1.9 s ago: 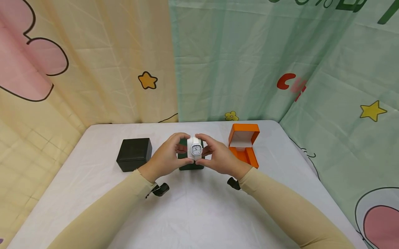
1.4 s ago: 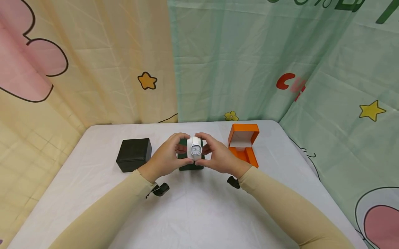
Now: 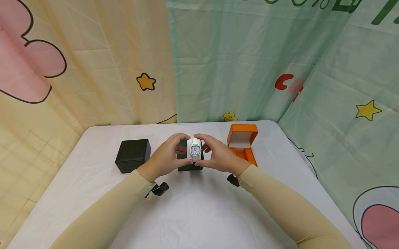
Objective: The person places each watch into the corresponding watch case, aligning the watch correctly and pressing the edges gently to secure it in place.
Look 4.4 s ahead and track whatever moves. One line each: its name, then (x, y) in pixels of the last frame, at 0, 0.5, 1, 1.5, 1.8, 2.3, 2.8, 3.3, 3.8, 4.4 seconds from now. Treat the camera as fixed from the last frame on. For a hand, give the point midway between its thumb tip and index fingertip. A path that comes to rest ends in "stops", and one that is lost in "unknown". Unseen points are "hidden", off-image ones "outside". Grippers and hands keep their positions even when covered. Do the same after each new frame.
white wristwatch: (195, 150) (195, 149) (199, 150) (203, 147) (215, 144) (237, 146) (246, 150) (246, 154) stops
white watch cushion: (194, 149) (194, 150) (197, 150) (201, 148) (216, 145) (236, 148) (245, 153) (244, 157) stops
left hand: (190, 150) (189, 150) (193, 151) (198, 149) (211, 145) (233, 148) (241, 153) (243, 158) stops
right hand: (192, 150) (195, 149) (196, 151) (204, 148) (216, 146) (237, 148) (246, 153) (247, 157) stops

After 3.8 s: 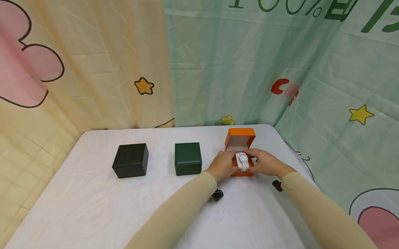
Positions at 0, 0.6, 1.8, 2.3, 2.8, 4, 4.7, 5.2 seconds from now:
left hand: (240, 162) (238, 162) (237, 162) (237, 161) (238, 162) (237, 162) (237, 162) (229, 137)
right hand: (243, 161) (243, 161) (243, 161) (243, 161) (243, 161) (243, 161) (243, 160) (256, 135)

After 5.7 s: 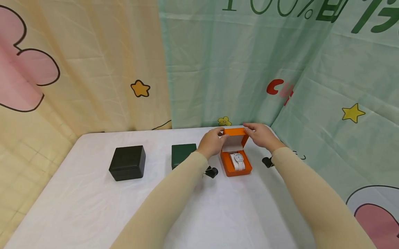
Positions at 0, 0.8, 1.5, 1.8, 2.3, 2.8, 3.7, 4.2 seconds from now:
left hand: (226, 132) (227, 133) (229, 138) (230, 141) (231, 147) (233, 153) (233, 166) (233, 166)
right hand: (243, 127) (245, 130) (247, 135) (248, 138) (249, 144) (250, 151) (251, 164) (251, 164)

